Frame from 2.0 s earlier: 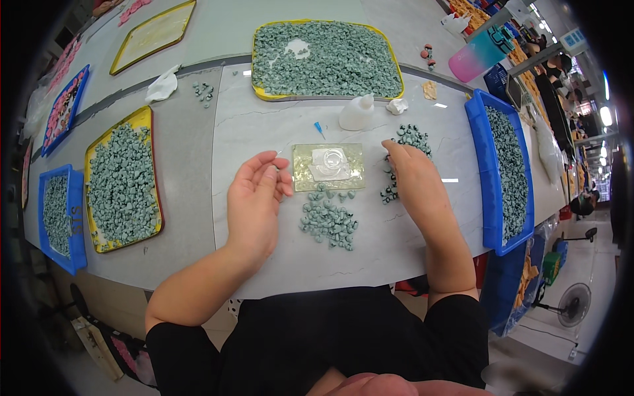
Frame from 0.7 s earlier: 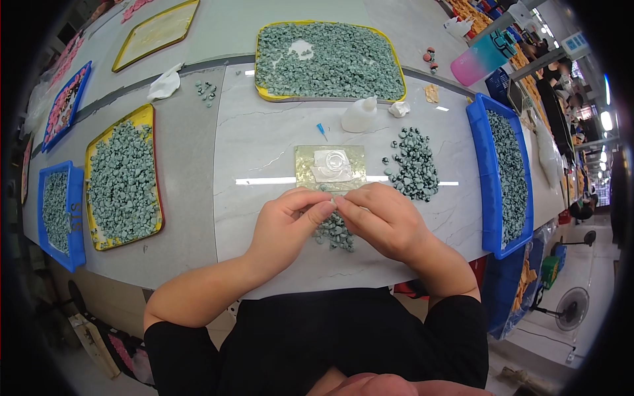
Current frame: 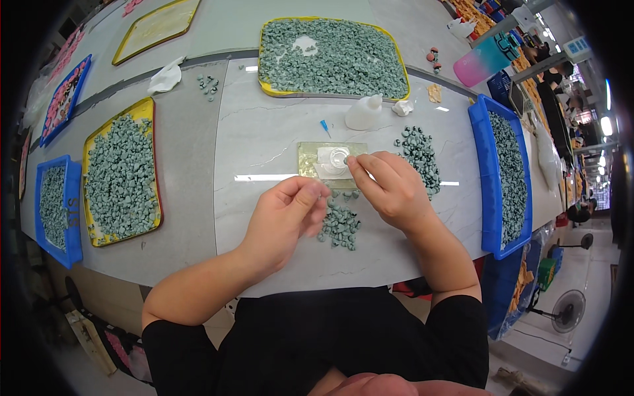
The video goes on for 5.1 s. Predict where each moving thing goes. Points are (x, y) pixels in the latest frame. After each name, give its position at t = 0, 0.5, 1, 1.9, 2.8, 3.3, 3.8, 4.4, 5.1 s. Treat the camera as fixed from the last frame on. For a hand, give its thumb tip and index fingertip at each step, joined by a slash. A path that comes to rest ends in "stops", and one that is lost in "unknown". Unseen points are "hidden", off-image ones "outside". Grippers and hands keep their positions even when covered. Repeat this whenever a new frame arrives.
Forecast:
small green plastic cap: (346, 159) (356, 166) (344, 184) (328, 200) (329, 210) hidden hidden hidden hidden
small green plastic cap: hidden hidden hidden hidden hidden hidden hidden (382, 133) (383, 148)
left hand: (315, 185)/(327, 193) (324, 195)/(332, 184) (316, 185)/(318, 206) (317, 202)/(315, 211) (321, 201)/(317, 226) (320, 200)/(321, 216) (317, 185)/(327, 180) (317, 183)/(326, 168) (334, 196)/(344, 192)
right hand: (365, 181)/(354, 160) (363, 172)/(362, 172) (351, 192)/(352, 181) (335, 211)/(333, 200) (339, 219)/(337, 207) (406, 159)/(401, 148) (388, 165)/(388, 159) (408, 147)/(403, 137) (396, 164)/(389, 148)

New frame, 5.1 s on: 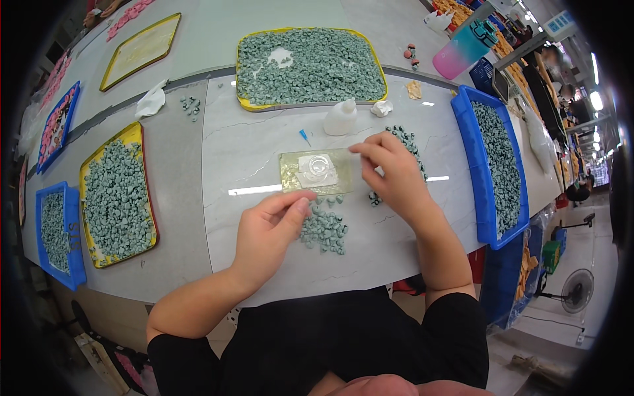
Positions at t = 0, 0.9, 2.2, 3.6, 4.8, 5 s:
small green plastic cap: (351, 150) (325, 206) (322, 166) (294, 207) (362, 171) hidden
left hand: (302, 203)/(313, 198) (313, 211)/(326, 203) (283, 194)/(288, 188) (274, 211)/(273, 215) (282, 205)/(286, 196) (270, 192)/(273, 168)
right hand: (367, 166)/(357, 150) (341, 215)/(331, 201) (334, 177)/(327, 166) (295, 219)/(287, 208) (368, 172)/(361, 161) (367, 170)/(357, 159)

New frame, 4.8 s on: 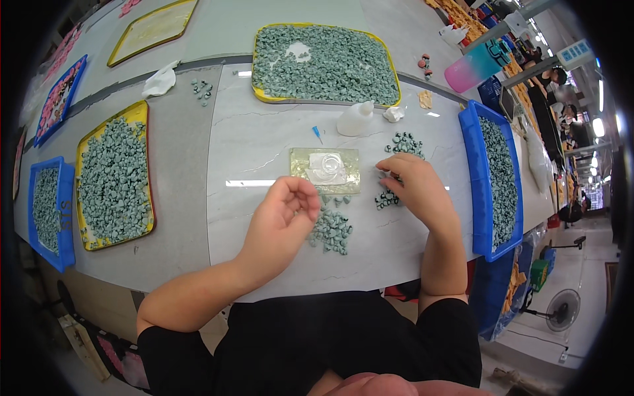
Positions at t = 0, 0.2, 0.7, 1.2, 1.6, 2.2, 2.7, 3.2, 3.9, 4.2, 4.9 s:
small green plastic cap: hidden hidden hidden (318, 207) (333, 166) (347, 170) (349, 177) (334, 197) (329, 204) (323, 207) (309, 212)
left hand: (309, 203)/(314, 193) (300, 188)/(303, 163) (313, 208)/(323, 229) (307, 215)/(310, 222) (311, 212)/(319, 209) (313, 205)/(328, 207) (312, 200)/(327, 197) (314, 205)/(320, 191) (309, 198)/(308, 221) (308, 202)/(308, 225) (297, 211)/(298, 224)
right hand: (388, 177)/(382, 165) (387, 174)/(378, 163) (341, 207)/(331, 196) (335, 219)/(326, 209) (351, 180)/(344, 166) (355, 178)/(352, 174) (356, 184)/(354, 181) (343, 202)/(342, 195) (338, 220)/(336, 205) (335, 219)/(331, 211) (315, 220)/(310, 209)

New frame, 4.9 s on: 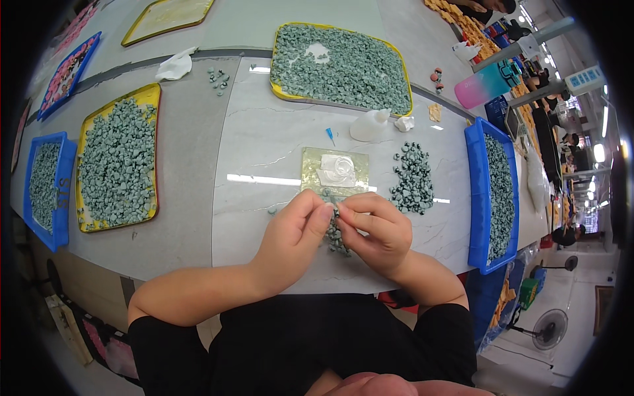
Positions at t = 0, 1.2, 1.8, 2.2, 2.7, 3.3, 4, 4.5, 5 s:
pile of pale green plastic parts: (336, 236) (336, 236) (355, 257) (337, 243) (337, 243) (337, 243) (337, 243) (320, 239) (313, 255)
left hand: (325, 210)/(322, 223) (295, 256)/(299, 241) (382, 327)/(415, 296) (354, 329)/(386, 306) (338, 289)/(354, 274) (347, 234)/(356, 227) (331, 217)/(336, 206) (305, 244)/(329, 203) (302, 258)/(330, 210)
right hand: (339, 221)/(339, 210) (387, 246)/(371, 228) (478, 227)/(472, 218) (475, 199)/(472, 191) (419, 235)/(412, 226) (390, 231)/(385, 221) (381, 233)/(363, 223) (385, 241)/(369, 216) (361, 271)/(344, 242)

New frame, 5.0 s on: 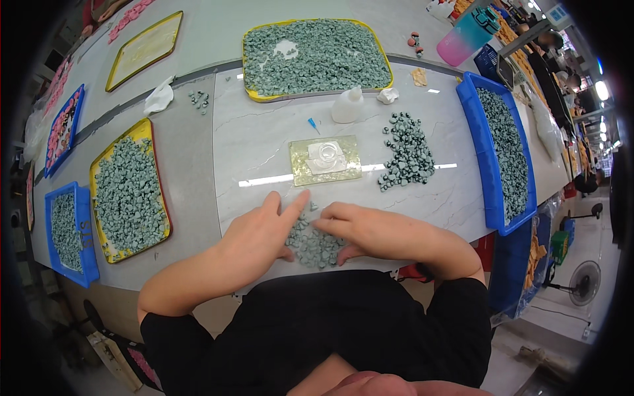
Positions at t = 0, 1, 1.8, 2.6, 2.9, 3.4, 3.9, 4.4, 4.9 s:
pile of pale green plastic parts: (315, 242) (314, 213) stops
handful of pale green plastic parts: hidden hidden hidden hidden hidden hidden (332, 44) (296, 8) (243, 149)
left hand: (283, 246)/(299, 198) (294, 245)/(286, 214) outside/(104, 312) unknown
right hand: (343, 252)/(318, 225) (347, 236)/(336, 227) (346, 208)/(339, 192) (360, 201)/(357, 189) (389, 195)/(389, 185) (501, 147)/(483, 166) (470, 133)/(474, 160) (465, 131)/(475, 160) (419, 115)/(423, 141)

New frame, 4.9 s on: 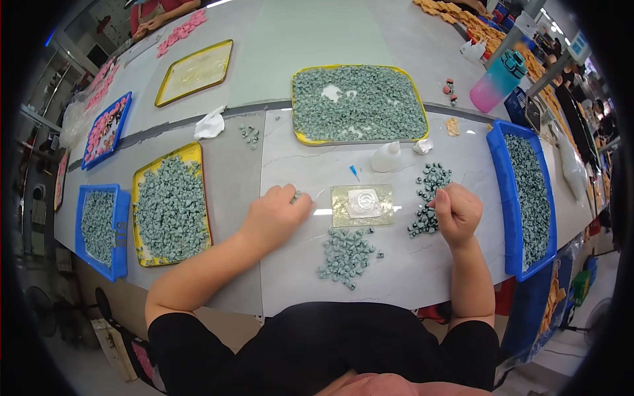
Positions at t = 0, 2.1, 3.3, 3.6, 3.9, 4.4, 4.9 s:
handful of pale green plastic parts: (294, 199) (270, 220) stops
handful of pale green plastic parts: hidden (387, 113) (229, 194) (239, 195) (256, 186) (281, 209) (292, 203)
left hand: (304, 206)/(300, 200) (411, 121)/(406, 108) (231, 166)/(232, 177) (249, 173)/(250, 195) (250, 165)/(263, 179) (281, 185)/(290, 186) (300, 188)/(306, 187)
right hand: (441, 190)/(442, 210) (465, 209)/(471, 228) (424, 209)/(429, 227) (427, 206)/(430, 223) (440, 194)/(439, 193) (429, 204)/(427, 196) (406, 208)/(403, 198)

